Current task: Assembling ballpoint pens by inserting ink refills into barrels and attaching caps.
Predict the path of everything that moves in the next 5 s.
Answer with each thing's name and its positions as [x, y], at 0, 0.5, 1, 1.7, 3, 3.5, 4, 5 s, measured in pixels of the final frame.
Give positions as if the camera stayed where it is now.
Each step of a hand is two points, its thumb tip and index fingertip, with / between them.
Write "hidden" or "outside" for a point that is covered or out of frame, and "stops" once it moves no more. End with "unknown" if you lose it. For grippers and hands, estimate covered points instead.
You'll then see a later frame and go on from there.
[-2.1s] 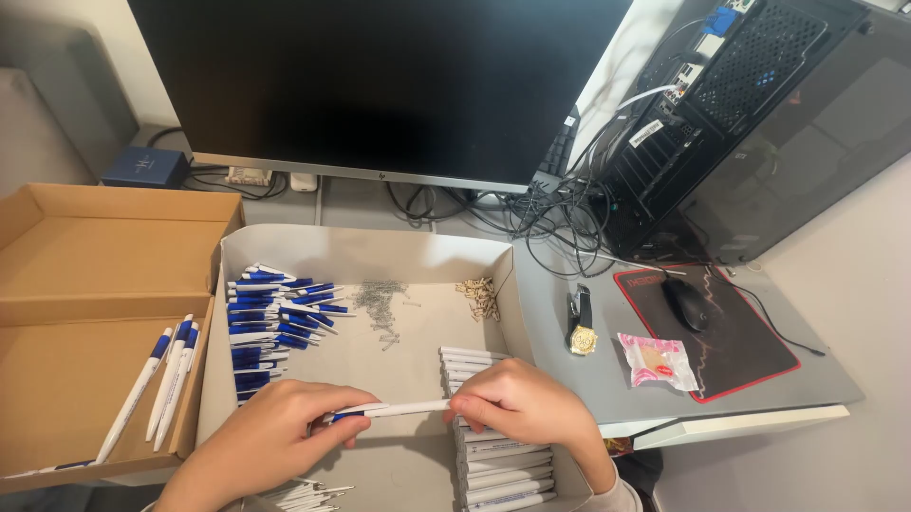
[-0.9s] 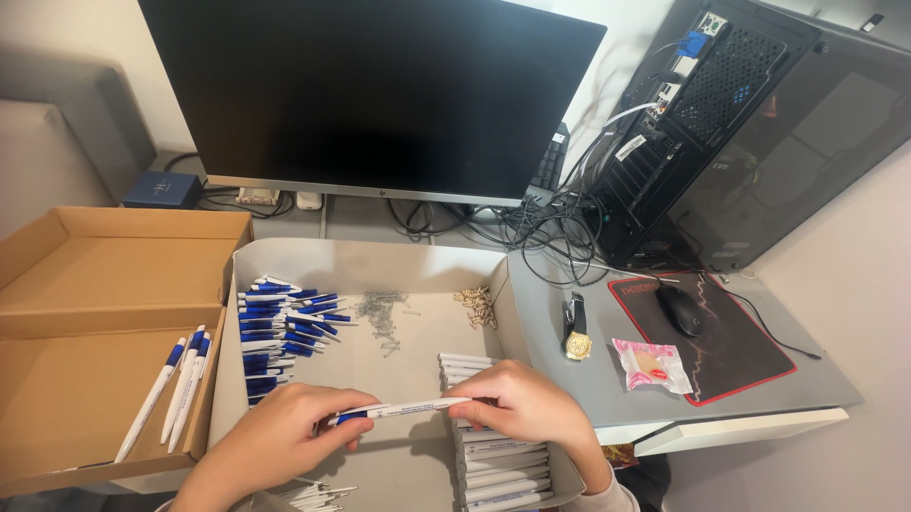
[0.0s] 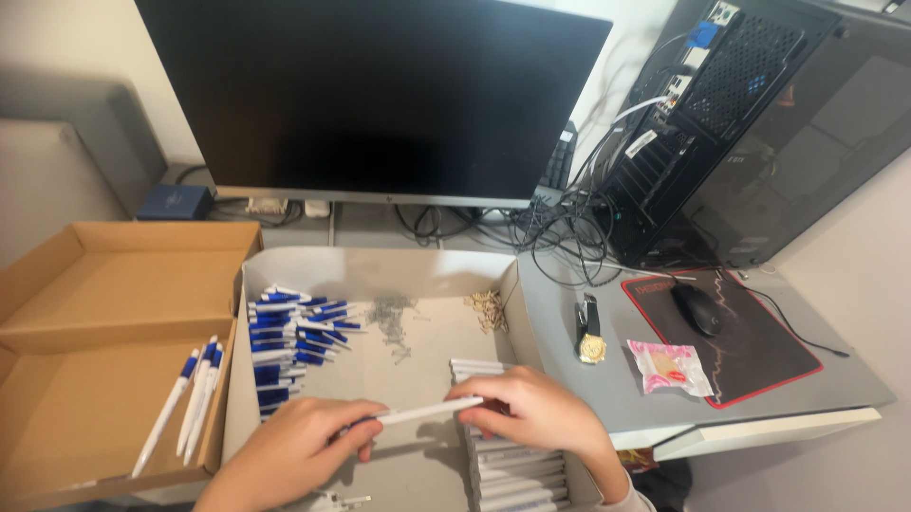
white pen with blue cap: [413, 414] [408, 420] [413, 398] [409, 387] [407, 395] [412, 389] [408, 394] [178, 363]
left hand: [376, 424]/[388, 440] [380, 433]/[395, 435] [359, 423]/[383, 401] [360, 397]/[375, 388] [369, 409]/[375, 401] [362, 397]/[369, 409] [369, 410]/[371, 416] [139, 331]/[117, 299]
right hand: [461, 414]/[452, 411] [461, 418]/[460, 425] [470, 399]/[464, 405] [462, 380]/[479, 403] [463, 384]/[479, 419] [459, 397]/[465, 395] [460, 394]/[475, 410] [462, 385]/[454, 399]

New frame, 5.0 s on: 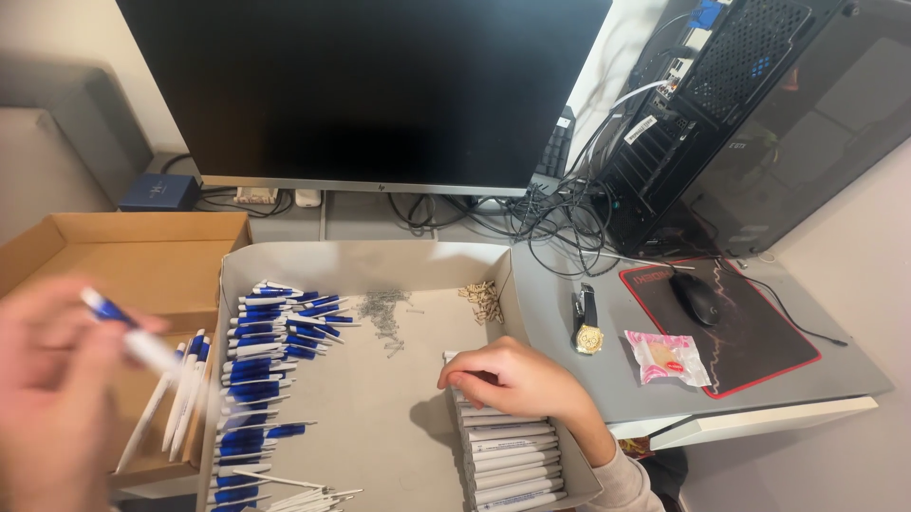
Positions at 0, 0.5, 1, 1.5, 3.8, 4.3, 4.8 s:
white pen with blue cap: [159, 356] [62, 400] [138, 391] [171, 398] [169, 374] stops
left hand: [116, 323]/[91, 290] [80, 308]/[76, 296] [171, 334]/[167, 319] [198, 348]/[185, 310] [348, 490]/[322, 480] [379, 434]/[370, 446] [429, 353]/[424, 362]

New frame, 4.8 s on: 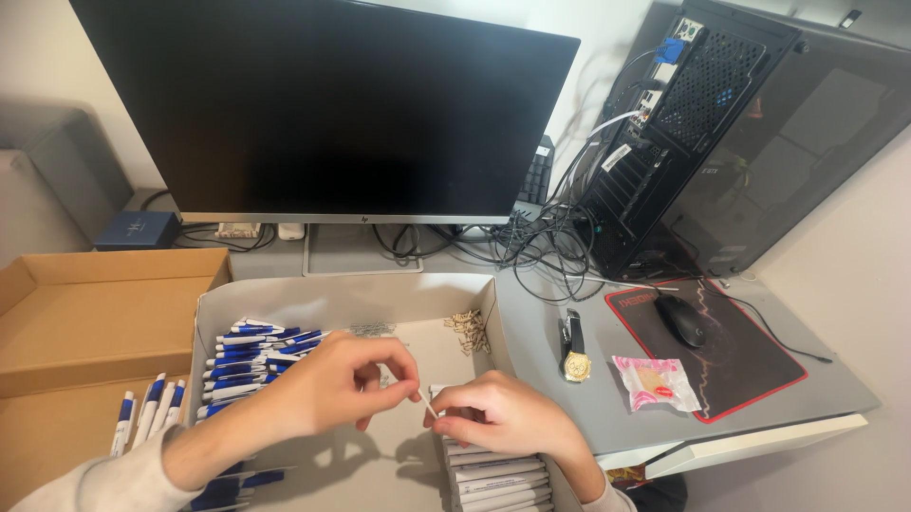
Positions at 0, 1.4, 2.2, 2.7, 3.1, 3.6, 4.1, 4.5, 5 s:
thin white ink refill: [426, 404] [432, 396] [432, 395] [432, 396] [431, 401] [426, 403] [421, 408] [423, 414] [430, 429]
small metal spring: hidden hidden hidden hidden [388, 335] [411, 388] [406, 396] hidden hidden
left hand: [414, 388]/[409, 398] [358, 357]/[357, 361] [360, 358]/[365, 362] [361, 355]/[364, 359] [376, 337]/[374, 341] [401, 387]/[400, 392] [396, 393]/[394, 399] [406, 401]/[392, 413] [400, 425]/[389, 436]
right hand: [437, 422]/[434, 426] [442, 416]/[455, 427] [442, 418]/[453, 427] [441, 417]/[454, 428] [441, 419]/[457, 430] [441, 422]/[452, 433] [438, 425]/[452, 436] [436, 429]/[458, 436] [434, 437]/[455, 443]

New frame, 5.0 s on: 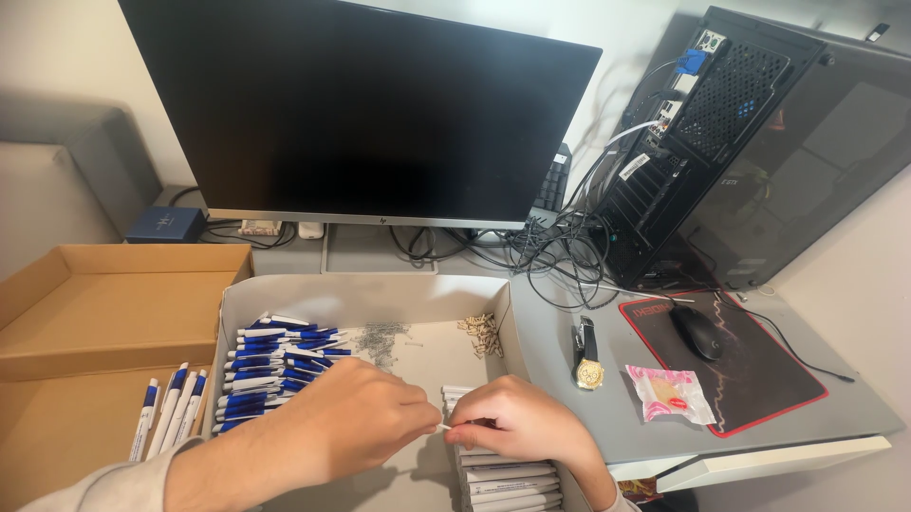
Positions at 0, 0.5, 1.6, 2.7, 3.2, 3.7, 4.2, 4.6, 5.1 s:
thin white ink refill: [443, 427] [445, 445] [350, 419] [344, 431] [345, 423] [355, 416] [426, 416] hidden hidden
white pen barrel: hidden hidden hidden [457, 392] [460, 408] [451, 418] [452, 422] stops
left hand: [413, 421]/[402, 431] [451, 447]/[459, 458] [350, 424]/[358, 430] [357, 431]/[358, 433] [354, 426]/[355, 434] [366, 420]/[370, 421] [414, 418]/[410, 416] [418, 426]/[418, 418] [426, 438]/[426, 427]
right hand: [446, 435]/[466, 442] [450, 444]/[474, 448] [453, 424]/[447, 409] [459, 418]/[453, 420] [457, 413]/[456, 404] [446, 420]/[435, 417] [448, 422]/[438, 417] [447, 423]/[437, 412] [445, 425]/[445, 409]

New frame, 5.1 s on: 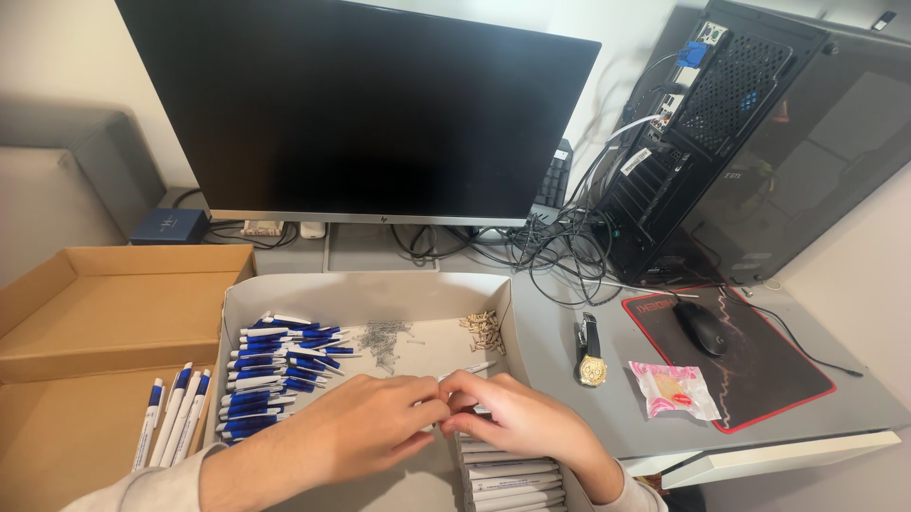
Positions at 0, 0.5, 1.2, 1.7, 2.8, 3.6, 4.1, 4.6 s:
white pen barrel: [450, 424] [436, 423] [381, 404] [380, 408] hidden [416, 431] stops
left hand: [427, 435]/[427, 424] [393, 415]/[391, 409] [363, 397]/[351, 401] [364, 399]/[354, 400] [410, 427]/[395, 426] unknown
right hand: [446, 422]/[446, 406] [443, 413]/[438, 383] [455, 420]/[457, 408] [461, 416]/[454, 399] [417, 438]/[436, 431] [417, 442]/[406, 437] stops

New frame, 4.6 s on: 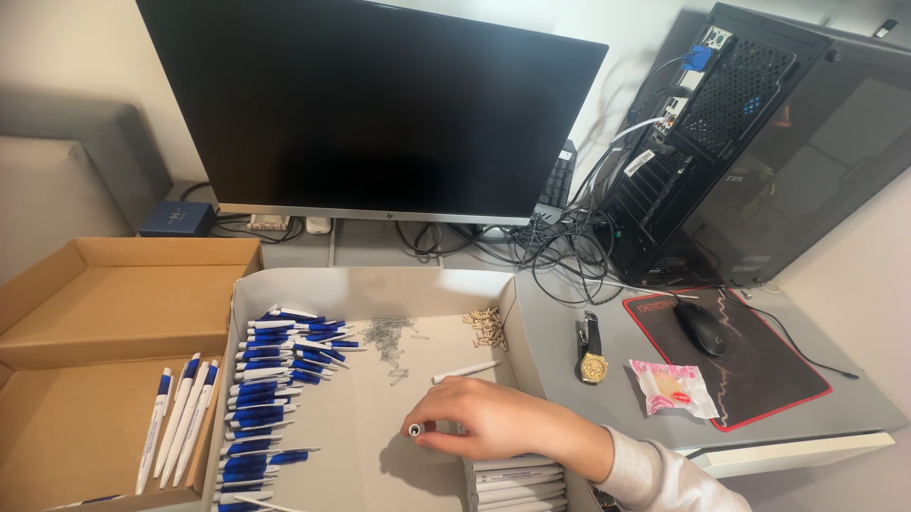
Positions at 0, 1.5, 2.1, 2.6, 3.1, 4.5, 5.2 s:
white pen barrel: [416, 431] [411, 430] [416, 448] [415, 444] [412, 441] [421, 457] [415, 455]
right hand: [418, 439]/[408, 436] [411, 440]/[403, 438] [418, 461]/[405, 450] [419, 455]/[407, 446] [416, 451]/[408, 446] [416, 453]/[384, 449] [416, 449]/[386, 443]

